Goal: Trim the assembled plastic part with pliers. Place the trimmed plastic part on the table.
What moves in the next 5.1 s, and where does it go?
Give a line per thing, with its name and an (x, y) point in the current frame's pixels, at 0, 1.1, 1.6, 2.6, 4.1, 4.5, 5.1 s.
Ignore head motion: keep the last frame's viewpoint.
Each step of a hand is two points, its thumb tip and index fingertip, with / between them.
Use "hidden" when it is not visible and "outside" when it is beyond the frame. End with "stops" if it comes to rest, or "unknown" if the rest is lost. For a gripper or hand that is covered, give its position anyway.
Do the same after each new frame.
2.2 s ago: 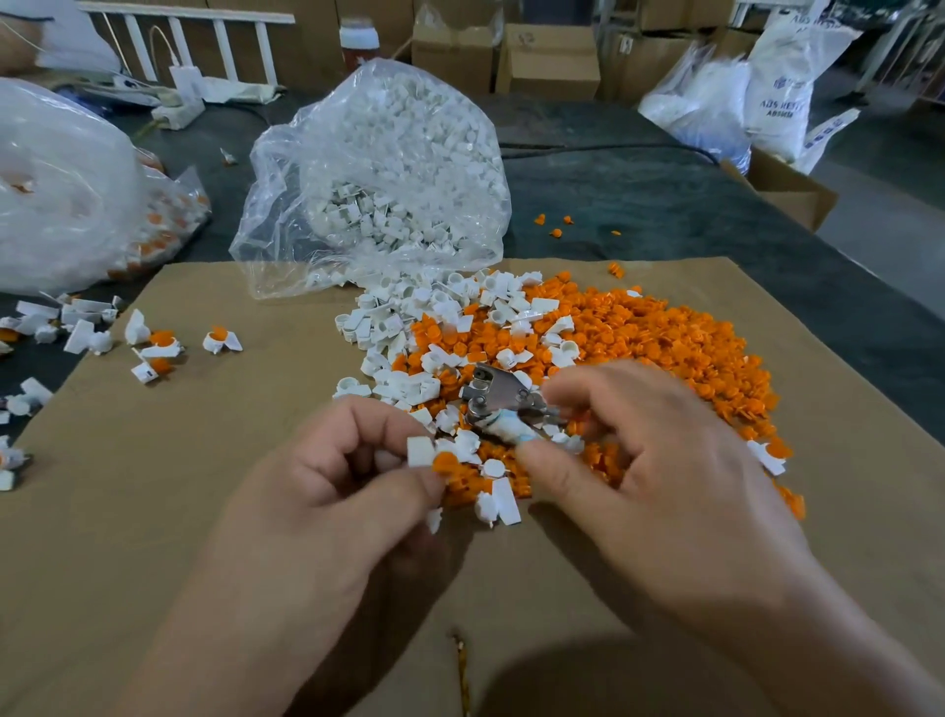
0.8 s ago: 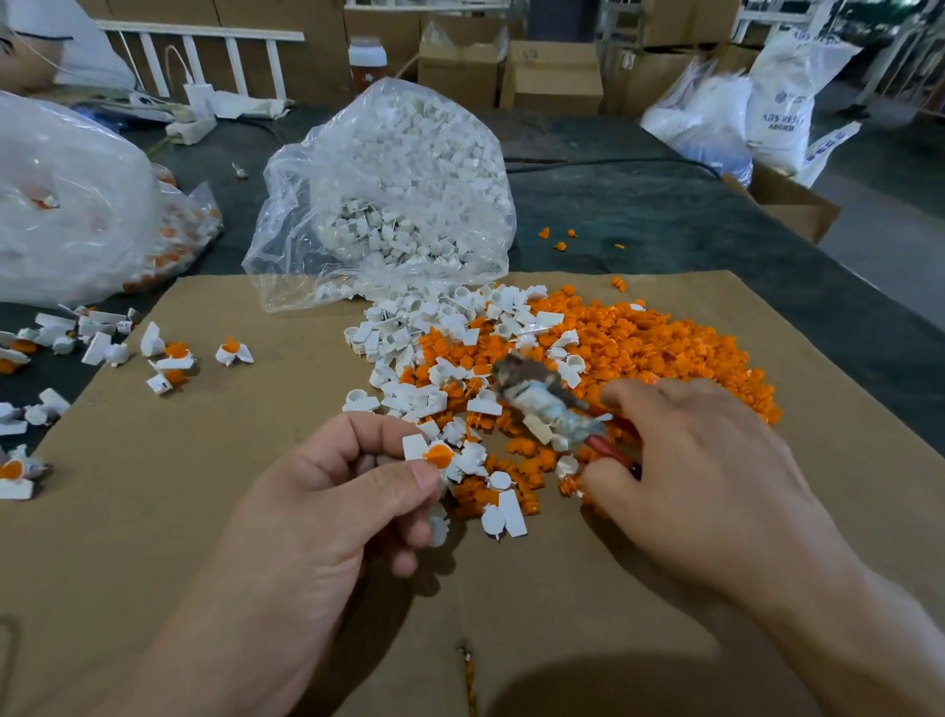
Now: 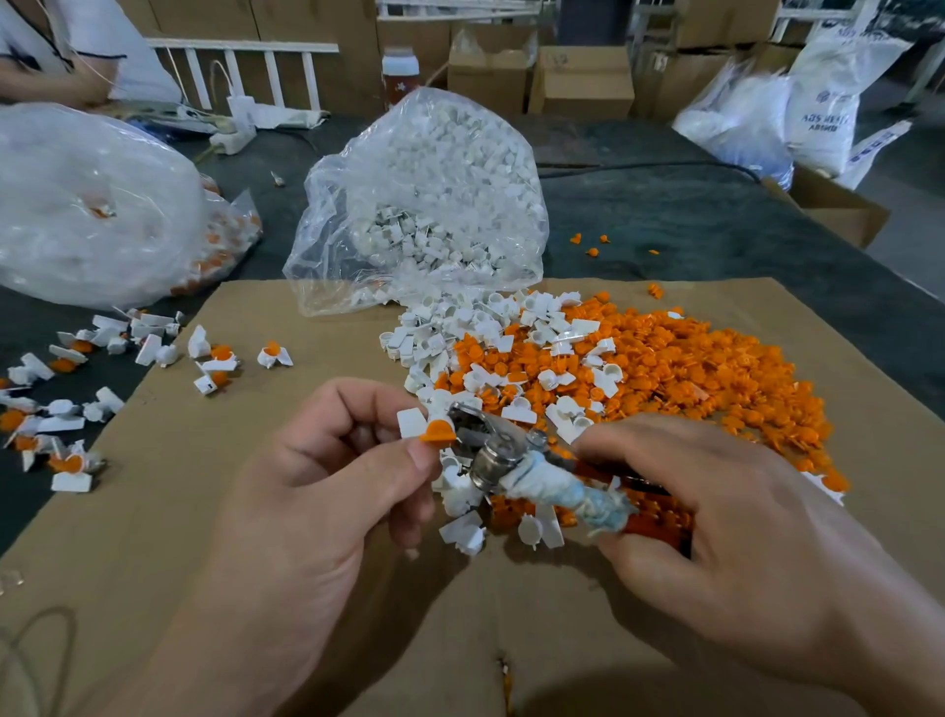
red-handled pliers: (569, 485) (571, 495) (577, 502) (578, 454) (593, 442) stops
white and orange plastic assembly: (427, 427) (436, 447) (444, 451) (490, 488) (538, 496) (531, 493) (238, 327)
left hand: (431, 470)/(425, 438) (448, 490)/(436, 449) (441, 482)/(443, 458) (492, 511)/(488, 504) (522, 529)/(505, 511) (514, 520)/(505, 504) (319, 385)/(334, 379)
right hand: (600, 540)/(554, 468) (601, 548)/(549, 462) (607, 562)/(561, 500) (564, 491)/(593, 428) (526, 518)/(530, 532) (527, 515)/(522, 504) (502, 529)/(498, 486)

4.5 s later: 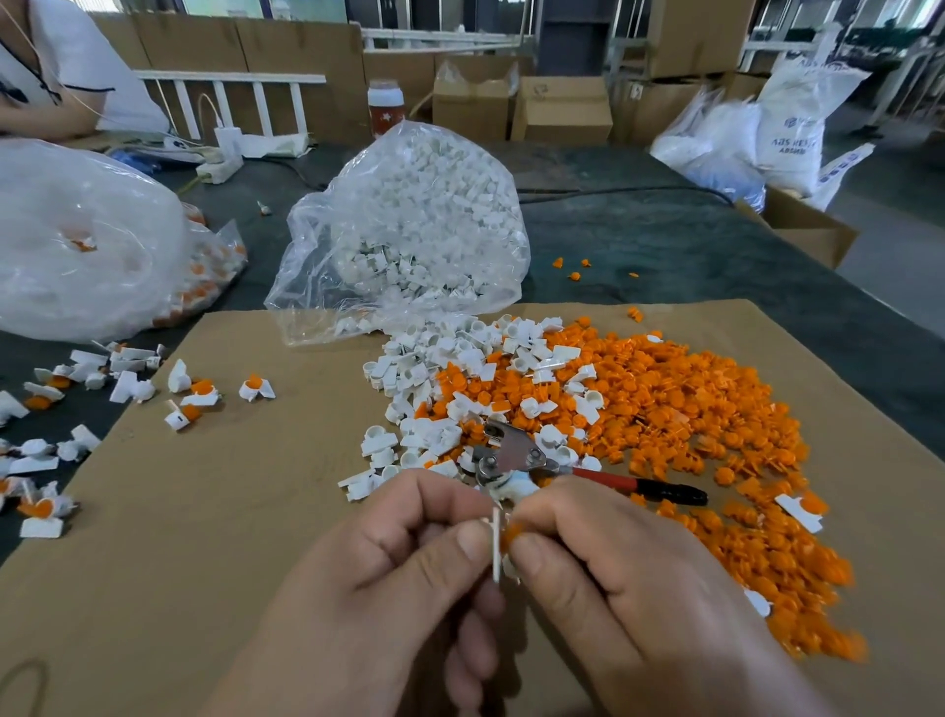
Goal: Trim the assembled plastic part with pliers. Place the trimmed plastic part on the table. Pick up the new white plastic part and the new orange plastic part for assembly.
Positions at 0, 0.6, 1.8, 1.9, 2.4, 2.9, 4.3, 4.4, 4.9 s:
white and orange plastic assembly: (501, 541) (209, 371) stops
white plastic part: hidden hidden (488, 533) (477, 530) (483, 533) (457, 518) (449, 493) (458, 498) (475, 518)
orange plastic part: hidden hidden hidden hidden hidden hidden (540, 496) (544, 497) (508, 520)
left hand: (491, 563)/(485, 542) (299, 422)/(315, 414) (489, 554)/(497, 513) (507, 570)/(490, 524) (491, 540)/(480, 541) (459, 521)/(461, 524) (471, 516)/(453, 527) (471, 527)/(455, 531) (534, 554)/(482, 546)
right hand: (503, 558)/(500, 544) (485, 565)/(481, 519) (508, 535)/(478, 524) (508, 536)/(482, 536) (504, 532)/(491, 516) (478, 555)/(464, 525) (551, 497)/(525, 494) (553, 491)/(524, 500) (524, 507)/(498, 510)

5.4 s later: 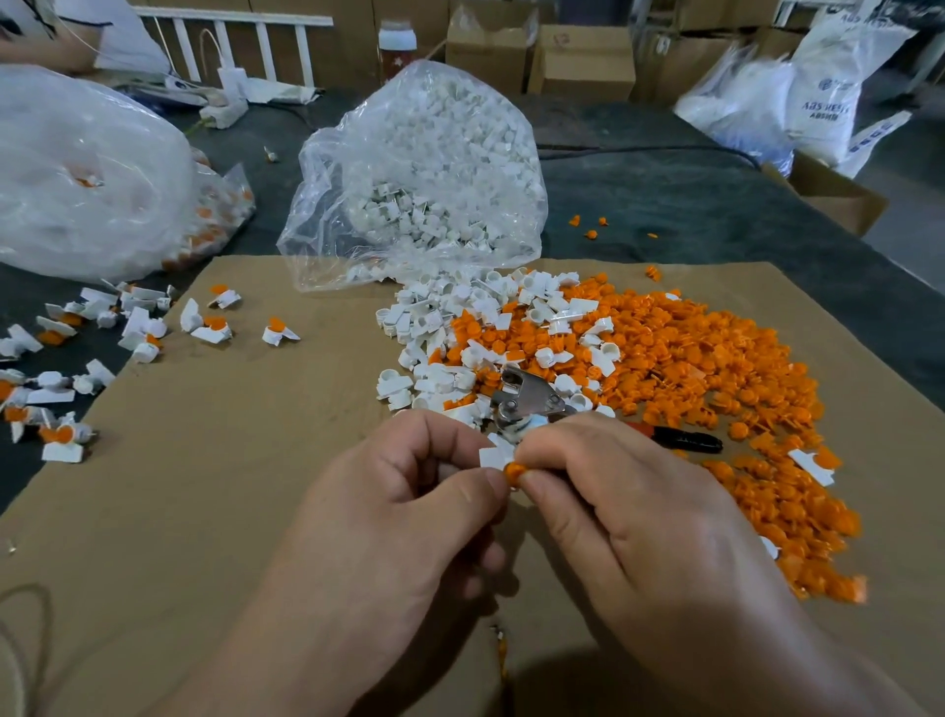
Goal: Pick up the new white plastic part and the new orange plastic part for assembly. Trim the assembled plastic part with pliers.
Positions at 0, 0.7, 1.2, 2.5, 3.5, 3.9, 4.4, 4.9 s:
red-handled pliers: (549, 407) (549, 407) (549, 407) (597, 379) (556, 457) (564, 474) (551, 466) (567, 425)
white plastic part: (496, 458) (498, 466) (516, 490) (412, 401) (412, 395) (426, 406) (403, 394) (457, 445)
orange plastic part: (514, 473) (518, 482) (534, 511) (433, 411) (432, 412) (446, 427) (432, 411) (478, 459)
left hand: (503, 480)/(505, 471) (509, 506)/(510, 467) (537, 529)/(529, 484) (441, 457)/(428, 424) (423, 437)/(422, 409) (430, 444)/(434, 425) (420, 423)/(424, 406) (458, 459)/(471, 445)
right hand: (522, 477)/(503, 466) (532, 475)/(509, 470) (526, 493)/(525, 473) (617, 442)/(604, 368) (592, 512)/(545, 435) (594, 521)/(563, 479) (570, 510)/(574, 488) (552, 467)/(589, 401)

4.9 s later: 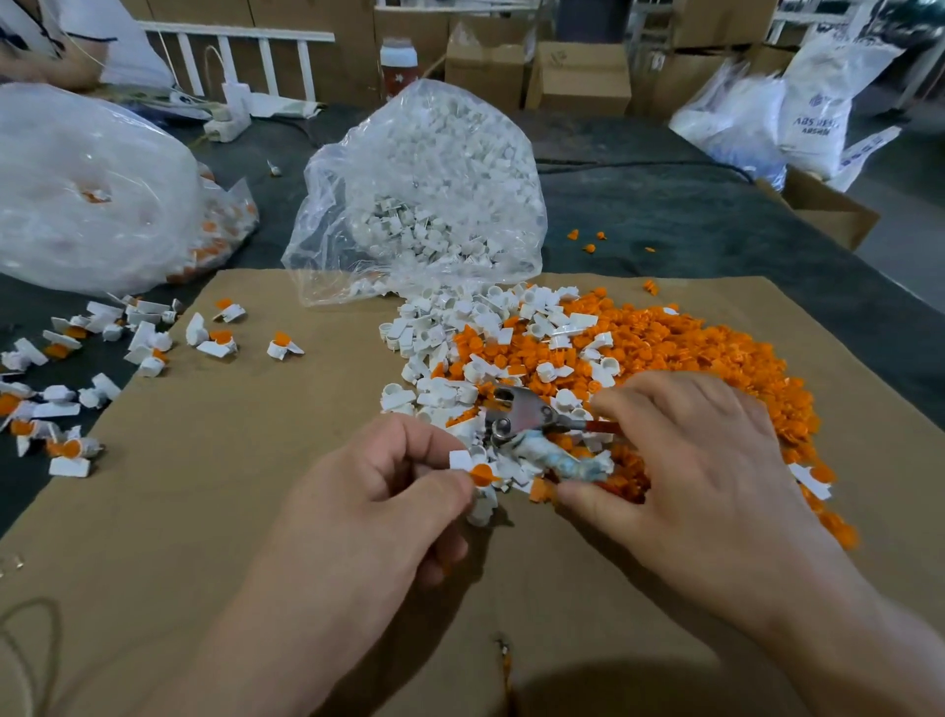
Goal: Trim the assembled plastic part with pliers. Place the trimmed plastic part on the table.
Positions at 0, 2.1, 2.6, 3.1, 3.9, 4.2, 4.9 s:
white plastic part: (464, 463) hidden (270, 353) stops
white plastic part: hidden hidden hidden (447, 476) (483, 452) (479, 473) (490, 459)
right hand: (554, 483)/(590, 416) (481, 568)/(482, 545) (417, 587)/(419, 532) (464, 526)/(466, 509) (542, 464)/(505, 460) (554, 455)/(518, 455) (557, 449)/(531, 450)

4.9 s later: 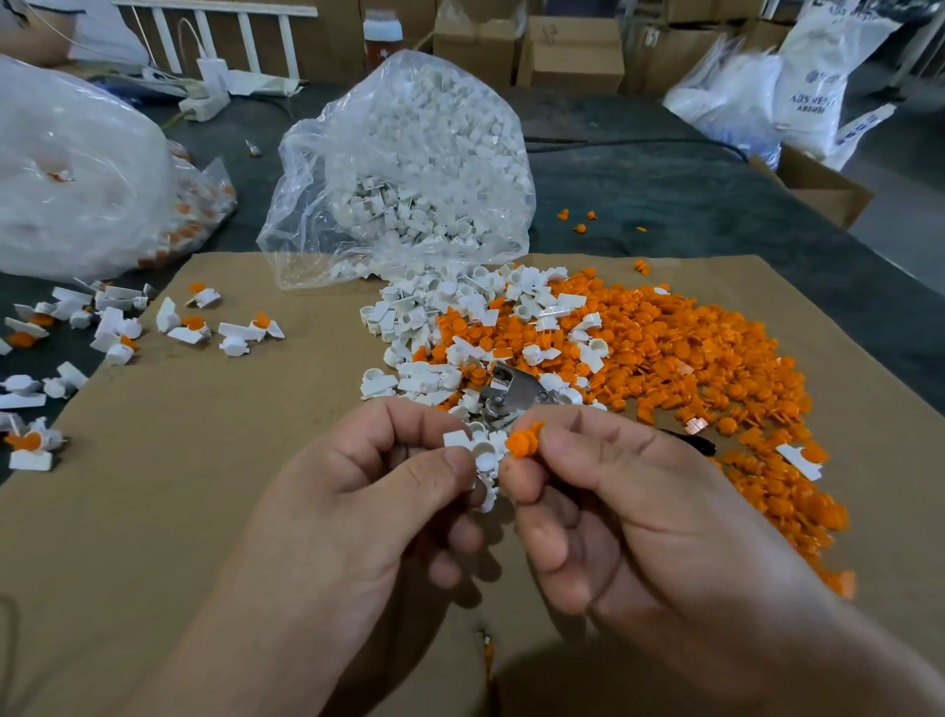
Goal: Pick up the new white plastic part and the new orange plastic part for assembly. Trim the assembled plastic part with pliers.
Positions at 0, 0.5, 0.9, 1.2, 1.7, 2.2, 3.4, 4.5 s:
red-handled pliers: (532, 396) (532, 396) (532, 396) (532, 396) (532, 396) (532, 396) (567, 435) (552, 460)
white plastic part: (468, 445) (487, 453) (476, 471) (470, 466) (476, 464) (492, 498) (410, 414) (398, 398)
orange plastic part: (524, 441) (503, 470) (497, 480) (494, 475) (500, 476) (514, 517) (430, 421) (421, 413)
left hand: (472, 470)/(474, 456) (481, 472)/(487, 454) (494, 509)/(501, 446) (484, 496)/(496, 450) (518, 510)/(496, 474) (515, 551)/(520, 476) (425, 452)/(430, 425) (406, 443)/(415, 413)
right hand: (538, 434)/(510, 434) (506, 476)/(495, 484) (501, 486)/(476, 472) (488, 500)/(473, 478) (497, 497)/(477, 485) (506, 505)/(499, 493) (580, 467)/(574, 384) (551, 504)/(536, 437)

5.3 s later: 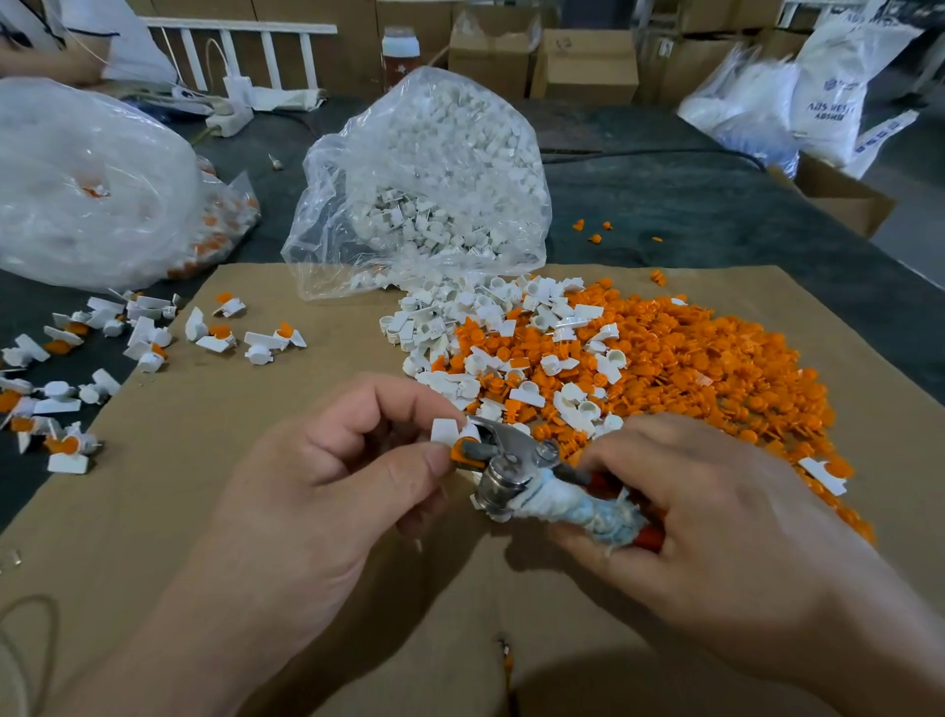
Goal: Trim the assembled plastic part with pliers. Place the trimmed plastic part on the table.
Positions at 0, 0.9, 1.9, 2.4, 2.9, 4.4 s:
red-handled pliers: (576, 494) (571, 458) (573, 432) stops
white plastic part: (446, 432) (462, 458) (570, 533) (541, 502) (490, 454) (278, 368)
orange plastic part: (464, 451) (481, 471) hidden hidden (504, 462) hidden
left hand: (445, 458)/(458, 431) (459, 477)/(476, 468) unknown
right hand: (556, 531)/(579, 509) (550, 493)/(583, 424) (561, 532)/(584, 608) (535, 480)/(534, 535) (510, 522)/(497, 491) (532, 477)/(511, 432)

